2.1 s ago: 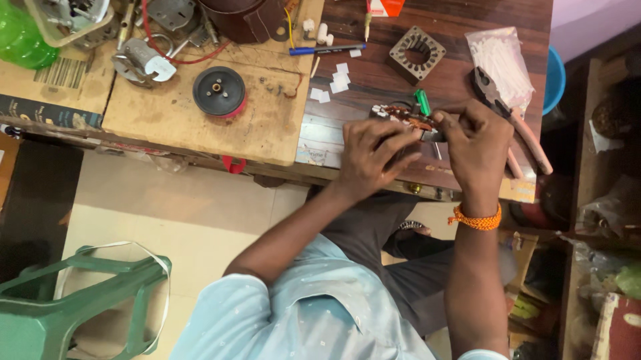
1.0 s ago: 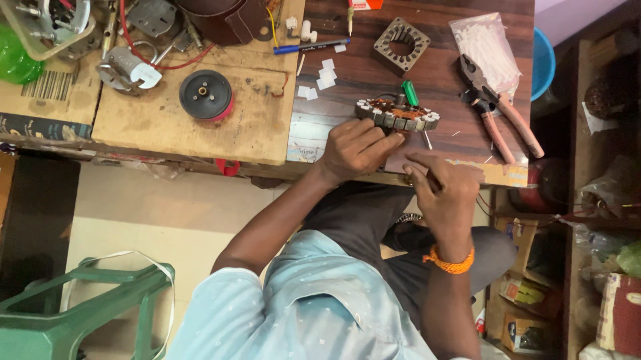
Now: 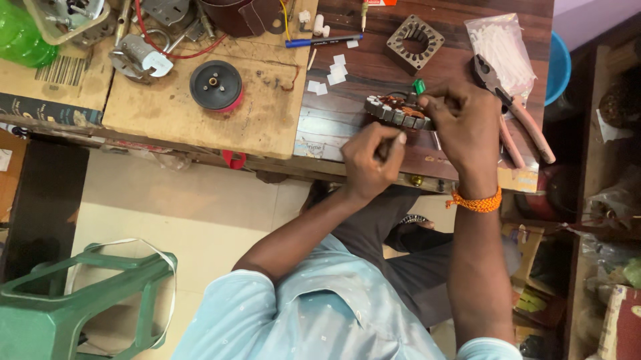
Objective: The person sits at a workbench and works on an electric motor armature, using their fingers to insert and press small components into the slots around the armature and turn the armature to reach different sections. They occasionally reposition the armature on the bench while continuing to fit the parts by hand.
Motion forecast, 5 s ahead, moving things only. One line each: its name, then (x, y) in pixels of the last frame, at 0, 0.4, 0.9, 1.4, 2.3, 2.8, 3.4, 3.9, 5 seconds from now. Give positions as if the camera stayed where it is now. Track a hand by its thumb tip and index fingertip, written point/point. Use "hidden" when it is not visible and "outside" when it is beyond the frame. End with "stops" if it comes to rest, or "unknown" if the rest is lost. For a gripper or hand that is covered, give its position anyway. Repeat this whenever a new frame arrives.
left hand: (405, 133)/(398, 134) (413, 136)/(422, 107) (399, 144)/(420, 136) (407, 137)/(401, 131) (411, 134)/(424, 108) (406, 138)/(423, 115) (405, 137)/(398, 135) (401, 133)/(395, 131) (398, 149)/(412, 140)
right hand: (423, 100)/(425, 95) (433, 134)/(439, 133) (413, 152)/(415, 151) (421, 153)/(426, 150) (441, 120)/(450, 127) (417, 144)/(424, 141) (421, 160)/(424, 154) (431, 102)/(435, 101) (402, 163)/(406, 160)

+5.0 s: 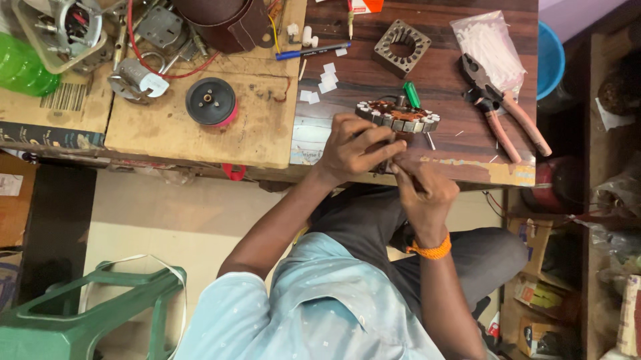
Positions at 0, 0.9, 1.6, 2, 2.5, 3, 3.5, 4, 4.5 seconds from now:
left hand: (393, 151)/(406, 141) (398, 135)/(392, 130) (400, 139)/(412, 114) (395, 150)/(406, 141) (397, 135)/(392, 139) (406, 139)/(403, 123) (404, 138)/(412, 111) (404, 143)/(410, 136) (400, 137)/(393, 143)
right hand: (399, 165)/(402, 161) (425, 99)/(437, 109) (413, 147)/(416, 146) (407, 170)/(410, 167) (406, 116)/(411, 111) (426, 105)/(431, 105) (416, 145)/(422, 140) (417, 168)/(424, 166) (409, 119)/(415, 118)

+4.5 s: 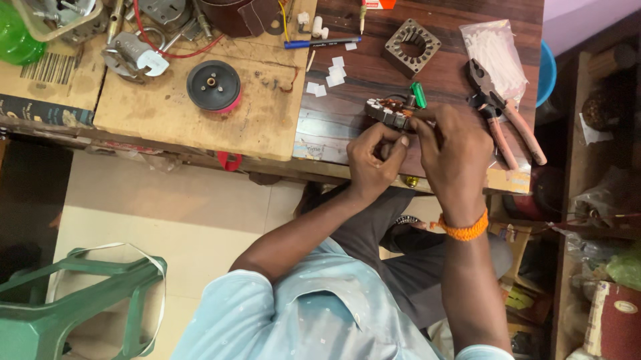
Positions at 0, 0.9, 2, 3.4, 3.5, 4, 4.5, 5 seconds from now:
left hand: (404, 138)/(397, 143) (407, 137)/(424, 112) (407, 145)/(405, 137) (412, 141)/(419, 119) (413, 138)/(426, 112) (410, 143)/(424, 116) (399, 152)/(416, 140) (403, 140)/(395, 138)
right hand: (416, 120)/(423, 119) (447, 134)/(457, 140) (427, 163)/(430, 161) (441, 107)/(450, 115) (445, 118)/(452, 126) (418, 144)/(424, 143) (418, 158)/(422, 157) (416, 153)/(423, 149)

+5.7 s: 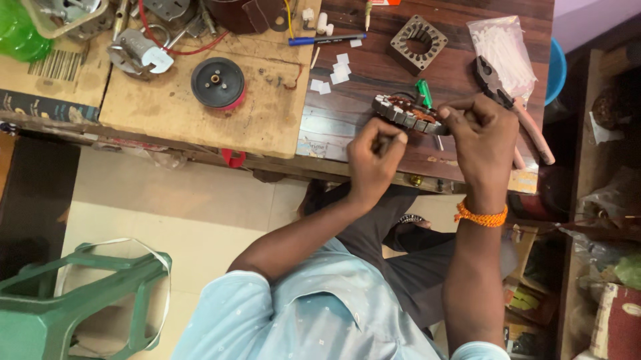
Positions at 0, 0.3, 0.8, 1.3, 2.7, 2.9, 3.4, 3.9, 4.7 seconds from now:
left hand: (406, 137)/(401, 138) (425, 140)/(436, 115) (402, 142)/(421, 134) (409, 137)/(402, 139) (417, 142)/(423, 109) (417, 142)/(423, 110) (400, 145)/(424, 132) (403, 138)/(397, 135) (414, 141)/(423, 116)
right hand: (442, 111)/(446, 115) (447, 132)/(454, 139) (414, 157)/(417, 154) (426, 160)/(431, 157) (446, 144)/(450, 142) (429, 148)/(433, 147) (414, 152)/(418, 151) (420, 161)/(424, 155) (447, 110)/(449, 109)

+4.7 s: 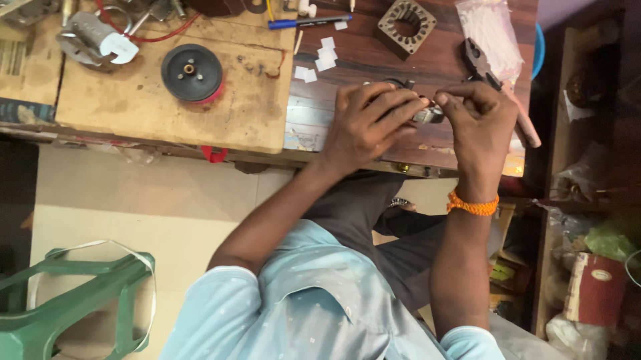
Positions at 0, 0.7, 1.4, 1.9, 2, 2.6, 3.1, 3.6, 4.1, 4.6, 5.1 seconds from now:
left hand: (408, 131)/(418, 105) (402, 140)/(416, 130) (395, 122)/(389, 123) (406, 126)/(420, 98) (405, 126)/(417, 98) (394, 141)/(412, 129) (397, 125)/(391, 124) (410, 128)/(419, 104) (406, 126)/(420, 97) (394, 140)/(407, 131) (396, 124)/(389, 126)
right hand: (440, 97)/(441, 96) (407, 147)/(412, 146) (415, 98)/(421, 96) (445, 112)/(451, 114) (441, 125)/(449, 128) (406, 147)/(411, 146) (415, 105)/(421, 103) (435, 93)/(445, 101) (416, 133)/(422, 133) (397, 159)/(401, 159) (417, 104)/(424, 101)

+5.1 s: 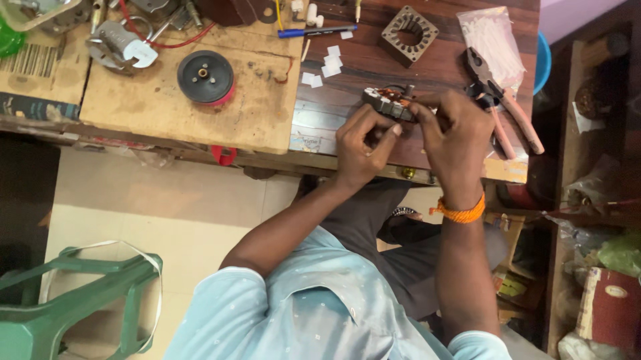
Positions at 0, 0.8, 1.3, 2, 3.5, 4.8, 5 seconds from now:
left hand: (396, 126)/(389, 129) (406, 130)/(417, 101) (397, 147)/(405, 136) (399, 126)/(392, 124) (402, 130)/(395, 130) (409, 134)/(421, 106) (404, 137)/(420, 103)
right hand: (417, 107)/(423, 104) (427, 138)/(435, 141) (407, 159)/(415, 158) (432, 90)/(439, 94) (423, 148)/(428, 143) (410, 141)/(418, 138) (412, 139)/(419, 137)

